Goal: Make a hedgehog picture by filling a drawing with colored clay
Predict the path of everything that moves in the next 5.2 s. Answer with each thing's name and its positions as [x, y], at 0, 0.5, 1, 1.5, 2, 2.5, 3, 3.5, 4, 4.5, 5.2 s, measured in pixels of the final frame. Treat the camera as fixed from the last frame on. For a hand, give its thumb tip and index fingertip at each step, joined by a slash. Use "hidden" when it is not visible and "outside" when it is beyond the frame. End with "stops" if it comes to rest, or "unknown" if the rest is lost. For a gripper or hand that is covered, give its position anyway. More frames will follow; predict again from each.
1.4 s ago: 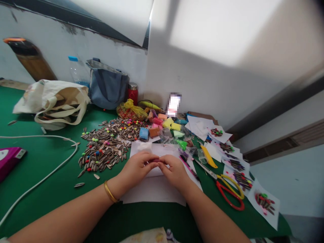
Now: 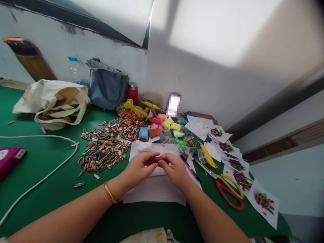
left hand: [159, 165]/[161, 155] [158, 163]/[163, 158] [161, 162]/[161, 161] [158, 157]/[162, 161] [155, 153]/[164, 159] [154, 153]/[164, 156] [159, 163]/[161, 156] [157, 159]/[157, 155] [157, 161]/[159, 156] [157, 159]/[158, 157] [156, 158]/[159, 151]
right hand: [160, 161]/[157, 161] [158, 162]/[158, 157] [159, 162]/[156, 160] [154, 170]/[155, 162] [160, 160]/[156, 160] [157, 163]/[155, 155] [158, 162]/[156, 159] [159, 161]/[155, 160] [157, 161]/[154, 162] [155, 160]/[153, 161] [157, 160]/[152, 160]

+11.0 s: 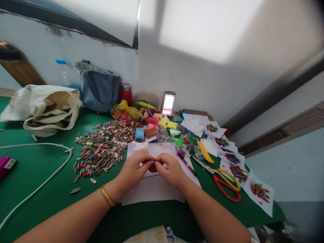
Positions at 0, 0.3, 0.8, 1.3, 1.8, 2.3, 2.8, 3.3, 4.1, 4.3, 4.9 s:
dark purple clay piece: [153, 166] [153, 165] [153, 165] [154, 165] [154, 166] [154, 164] [155, 164] [154, 165] [156, 160] [154, 162] [147, 155]
left hand: [153, 162]/[155, 161] [152, 160]/[153, 158] [153, 160]/[155, 160] [152, 160]/[156, 157] [153, 161]/[155, 161] [154, 161]/[155, 162] [154, 162]/[155, 161] [153, 160]/[155, 161] [154, 161]/[154, 159] [153, 161]/[153, 162] [148, 151]/[147, 150]
right hand: [157, 164]/[156, 167] [156, 164]/[153, 167] [156, 164]/[154, 167] [156, 164]/[155, 167] [156, 164]/[155, 168] [156, 163]/[154, 165] [154, 165]/[152, 168] [155, 165]/[153, 166] [155, 163]/[153, 163] [154, 164]/[152, 163] [164, 153]/[158, 153]

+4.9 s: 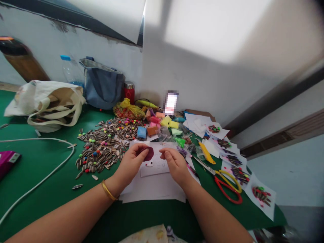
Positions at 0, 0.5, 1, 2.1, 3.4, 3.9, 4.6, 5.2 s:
dark purple clay piece: [148, 154] [155, 162] [153, 164] [161, 156] [160, 160] stops
left hand: [150, 149]/[148, 149] [156, 159]/[155, 158] [155, 159]/[155, 161] [152, 157]/[151, 151] [152, 170]/[162, 163] stops
right hand: [166, 152]/[160, 152] [157, 162]/[155, 163] [156, 162]/[155, 163] [164, 153]/[161, 153] [162, 158]/[159, 152] [163, 157]/[161, 157] [173, 157]/[163, 152] [168, 160]/[160, 155]

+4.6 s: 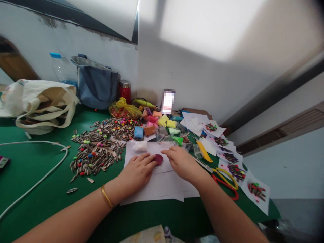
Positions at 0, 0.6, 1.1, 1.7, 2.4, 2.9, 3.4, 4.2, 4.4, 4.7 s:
right hand: [170, 157]/[161, 152] [166, 160]/[158, 155] [166, 162]/[157, 155] [165, 162]/[156, 154] [169, 161]/[160, 156] [170, 163]/[160, 160] [169, 165]/[159, 162] [159, 163]/[162, 163] stops

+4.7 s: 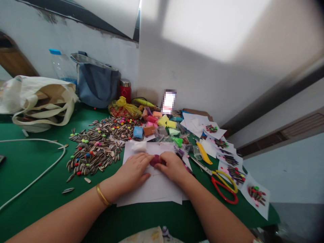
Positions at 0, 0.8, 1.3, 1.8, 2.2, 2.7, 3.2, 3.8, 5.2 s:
left hand: [147, 173]/[154, 158] [146, 173]/[154, 152] [146, 173]/[153, 151] [146, 173]/[153, 151] [146, 173]/[152, 151] [146, 173]/[152, 151] [146, 173]/[153, 152] [146, 174]/[153, 152] [147, 174]/[155, 156]
right hand: [156, 165]/[161, 165] [156, 168]/[150, 161] [155, 167]/[149, 160] [154, 167]/[148, 161] [155, 167]/[148, 161] [157, 164]/[151, 157] [158, 163]/[152, 158] [158, 170]/[150, 164] [161, 165]/[154, 159]

